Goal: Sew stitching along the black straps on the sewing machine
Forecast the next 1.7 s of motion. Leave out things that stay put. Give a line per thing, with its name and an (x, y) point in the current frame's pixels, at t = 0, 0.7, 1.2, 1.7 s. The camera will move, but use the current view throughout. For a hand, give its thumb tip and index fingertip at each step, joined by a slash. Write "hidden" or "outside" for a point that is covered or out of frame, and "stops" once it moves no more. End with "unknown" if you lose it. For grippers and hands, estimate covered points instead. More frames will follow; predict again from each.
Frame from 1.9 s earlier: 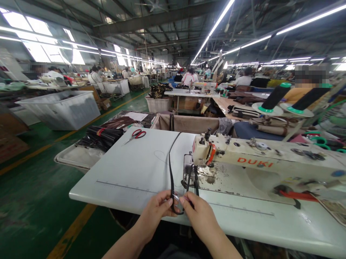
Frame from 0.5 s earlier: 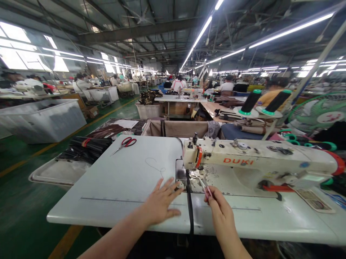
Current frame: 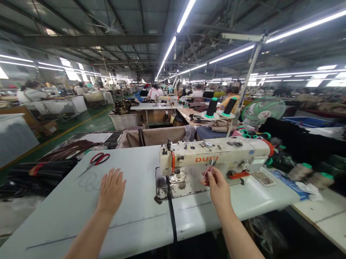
long black strap: (171, 210) (171, 210) (171, 210) (172, 218)
left hand: (123, 181)/(122, 174) (118, 192)/(124, 189) (117, 188)/(129, 177) (147, 193)/(149, 193)
right hand: (208, 171)/(206, 170) (201, 143)/(201, 141) (202, 199)/(200, 211) (175, 257)/(172, 248)

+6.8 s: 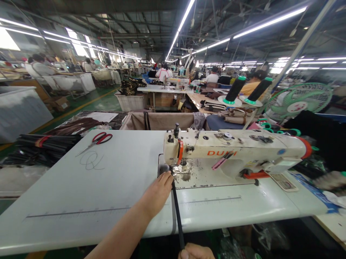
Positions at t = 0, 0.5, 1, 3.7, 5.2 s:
long black strap: (177, 210) (177, 210) (176, 203) (178, 210) (177, 209)

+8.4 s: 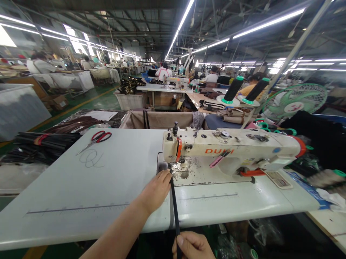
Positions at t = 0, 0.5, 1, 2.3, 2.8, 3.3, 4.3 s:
long black strap: (175, 203) (176, 206) (174, 201) (175, 204) (174, 203) (175, 206) (174, 195)
left hand: (170, 182)/(173, 175) (168, 184)/(173, 182) (169, 185)/(172, 183) (169, 185)/(172, 184) (169, 183)/(173, 175) (169, 184)/(172, 182) (169, 185)/(172, 183)

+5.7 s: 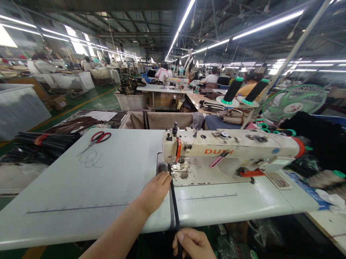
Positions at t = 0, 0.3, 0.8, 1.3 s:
right hand: (177, 229)/(171, 249) (179, 230)/(173, 255) (173, 230)/(169, 234) (176, 231)/(171, 248)

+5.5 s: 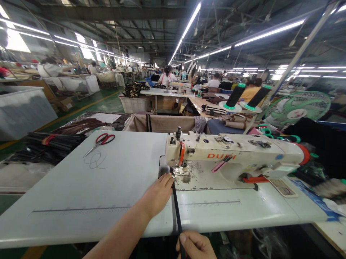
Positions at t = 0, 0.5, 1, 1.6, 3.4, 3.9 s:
left hand: (171, 187)/(175, 180) (171, 188)/(175, 185) stops

